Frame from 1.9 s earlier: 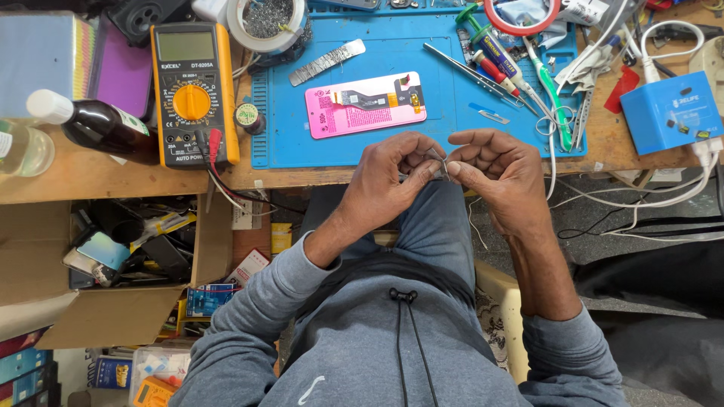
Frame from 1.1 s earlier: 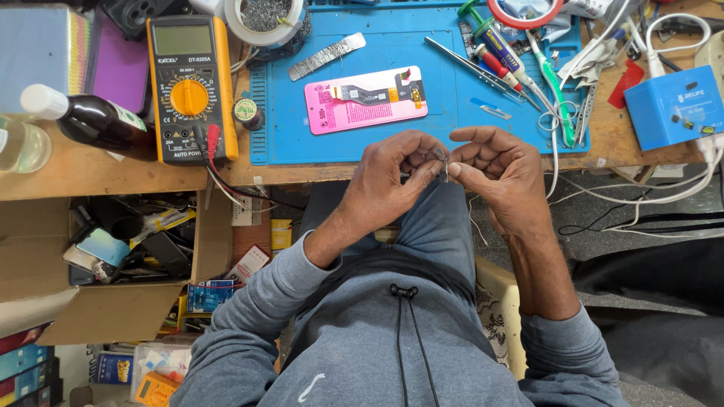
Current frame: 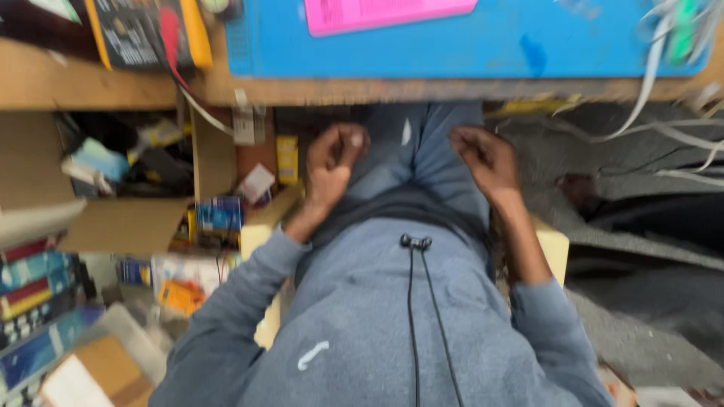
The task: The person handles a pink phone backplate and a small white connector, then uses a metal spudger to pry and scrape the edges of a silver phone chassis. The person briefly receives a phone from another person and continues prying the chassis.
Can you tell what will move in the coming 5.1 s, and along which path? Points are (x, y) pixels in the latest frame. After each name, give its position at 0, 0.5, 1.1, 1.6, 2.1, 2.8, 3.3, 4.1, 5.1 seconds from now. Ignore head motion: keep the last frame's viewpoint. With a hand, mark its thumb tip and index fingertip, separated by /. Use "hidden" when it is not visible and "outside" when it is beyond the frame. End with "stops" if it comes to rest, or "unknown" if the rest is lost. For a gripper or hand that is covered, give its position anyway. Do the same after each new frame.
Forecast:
small white adhesive strip: (406, 133) (407, 125) (406, 167) (413, 207) (417, 227) (412, 232) (418, 220) (411, 219) (412, 219)
left hand: (360, 140)/(364, 138) (367, 140)/(368, 123) (398, 167)/(404, 159) (406, 188)/(413, 188) (416, 210)/(419, 208) (414, 215)/(415, 212) (409, 227)/(408, 219) (408, 214)/(406, 211) (410, 216)/(407, 211)
right hand: (459, 147)/(455, 135) (400, 123)/(406, 101) (411, 173)/(413, 161) (431, 202)/(426, 198) (425, 220)/(422, 213) (420, 224)/(418, 218) (424, 213)/(424, 211) (419, 213)/(423, 212) (417, 216)/(424, 216)

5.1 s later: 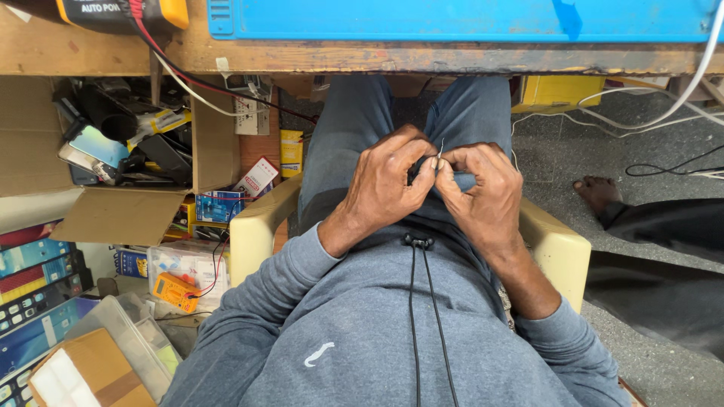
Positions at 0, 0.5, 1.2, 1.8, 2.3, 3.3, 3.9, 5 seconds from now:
small white adhesive strip: (439, 156) (439, 159) (431, 180) (424, 198) (433, 175) (432, 174) (428, 172) (530, 131)
left hand: (433, 160)/(430, 156) (428, 160)/(425, 153) (424, 179)/(423, 179) (421, 200)/(413, 198) (412, 169)/(422, 177) (408, 169)/(403, 169) (405, 169)/(403, 165) outside
right hand: (441, 165)/(450, 164) (448, 164)/(456, 164) (459, 163)/(446, 153) (444, 194)/(436, 173) (454, 169)/(457, 144) (472, 164)/(464, 148) (481, 165)/(480, 159) (544, 147)/(540, 140)

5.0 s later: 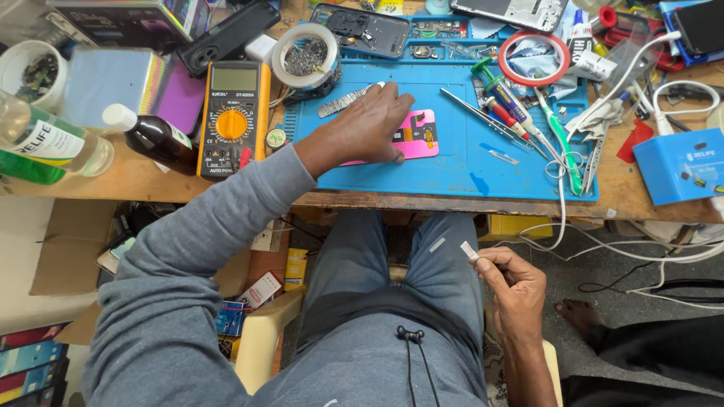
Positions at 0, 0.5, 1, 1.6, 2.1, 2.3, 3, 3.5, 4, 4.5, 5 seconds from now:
pink phone display panel: (398, 137) (430, 106) (441, 117) (430, 112) (428, 110) (428, 111) (422, 114) stops
small white adhesive strip: (469, 252) (540, 186) (478, 63) (460, 66) (456, 65) (453, 63) (447, 66) (449, 73) (456, 79) stops
left hand: (397, 164)/(406, 109) (425, 92)/(433, 58) (432, 107)/(431, 73) (427, 98)/(429, 42) (425, 94)/(432, 38) (425, 93)/(431, 39) (421, 94)/(431, 45) (423, 89)/(436, 48) (425, 92)/(437, 57) (428, 92)/(441, 54) (422, 90)/(434, 49)
right hand: (480, 264)/(477, 259) (553, 199)/(558, 187) (502, 69)/(509, 55) (484, 70)/(488, 53) (481, 69)/(483, 53) (478, 69)/(478, 53) (471, 76)/(473, 61) (473, 81)/(478, 68) (480, 90)/(484, 77) (487, 84)/(493, 72) (483, 80)/(489, 71)

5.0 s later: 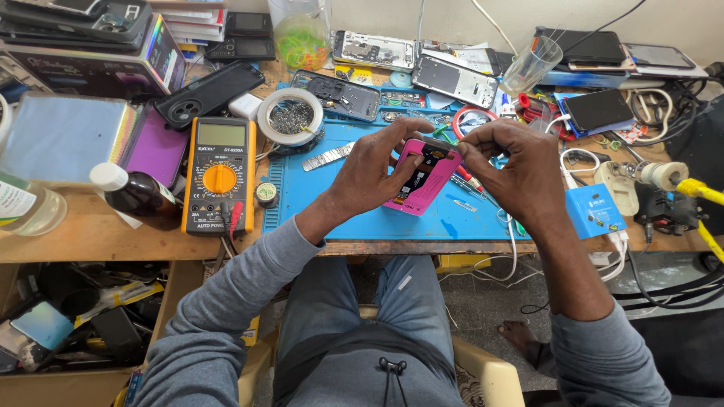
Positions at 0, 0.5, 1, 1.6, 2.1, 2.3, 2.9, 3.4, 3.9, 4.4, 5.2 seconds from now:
pink phone display panel: (423, 177) (423, 183) (423, 186) (417, 190) (411, 188) (408, 188) (410, 186) (412, 186) (412, 188) (388, 205) (414, 206)
small white adhesive strip: (442, 144) (444, 147) (441, 146) (441, 149) (440, 148) (437, 146) (440, 147) (443, 146) (449, 138) (475, 186) (447, 201)
left hand: (419, 154)/(430, 124) (423, 140)/(423, 134) (423, 136)/(417, 134) (419, 138)/(414, 135) (416, 138)/(411, 136) (415, 138)/(410, 135) (419, 137)/(409, 136) (418, 136)/(411, 134) (419, 142)/(416, 130) (394, 144)/(396, 150) (455, 206)/(447, 199)
right hand: (464, 147)/(468, 141) (464, 151)/(468, 143) (461, 153)/(464, 146) (460, 154)/(465, 148) (462, 154)/(462, 144) (457, 155)/(460, 145) (462, 156)/(463, 145) (467, 155)/(467, 146) (471, 143)/(474, 140) (494, 189)/(489, 189) (465, 211)/(466, 206)

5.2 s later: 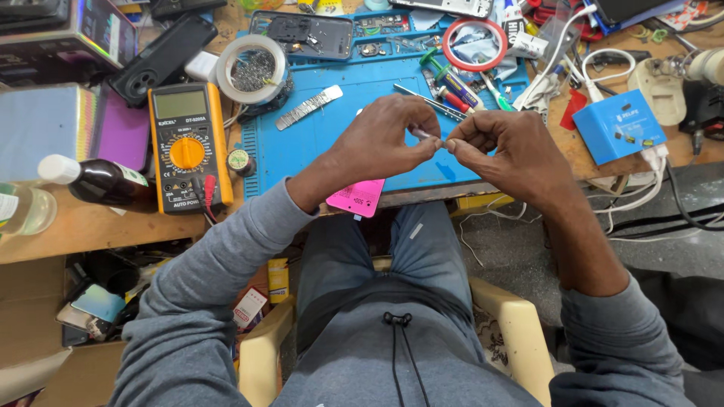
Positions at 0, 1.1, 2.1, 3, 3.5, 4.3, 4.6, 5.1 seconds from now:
small white adhesive strip: (430, 138) (439, 169) (415, 150) (437, 163) (440, 168) stops
small metal scissors: (506, 139) (506, 139) (531, 135) (453, 205) (452, 205) (455, 209) (457, 208) hidden
left hand: (438, 142)/(430, 136) (436, 166)/(435, 162) (414, 152)/(420, 152) (430, 162)/(440, 166) (432, 166)/(441, 170) (436, 172)/(445, 175) (437, 174)/(446, 177) (435, 174)/(439, 173)
right hand: (451, 147)/(454, 141) (449, 170)/(444, 168) (545, 156)/(538, 123) (451, 231)/(451, 190) (449, 230)/(449, 188) (451, 233)/(453, 193) (454, 231)/(454, 197) (537, 156)/(539, 138)

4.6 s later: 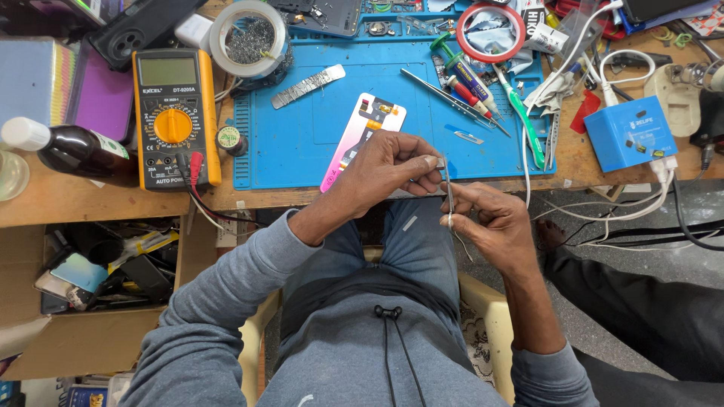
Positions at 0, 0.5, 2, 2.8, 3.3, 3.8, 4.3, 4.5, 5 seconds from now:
pink phone display panel: (360, 138) (360, 138) (366, 153) (431, 148) (430, 148) (433, 149) (433, 151) (433, 153) (432, 145)
small white adhesive strip: (439, 162) (434, 158) (408, 158) (460, 69) (462, 76) stops
small metal scissors: (449, 198) hidden (535, 147) hidden hidden hidden hidden hidden hidden
left hand: (432, 160)/(441, 164) (430, 159)/(434, 160) (360, 120)/(341, 86) (414, 123)/(414, 89) (416, 122)/(414, 86) (418, 124)/(416, 87) (417, 126)/(418, 92) (419, 126)/(421, 86) (417, 122)/(421, 85)
right hand: (444, 221)/(447, 185) (537, 150)/(541, 131) (424, 167)/(412, 165) (487, 73)/(487, 67) (486, 85)/(492, 76) (487, 85)/(491, 77) (487, 87)/(495, 83) stops

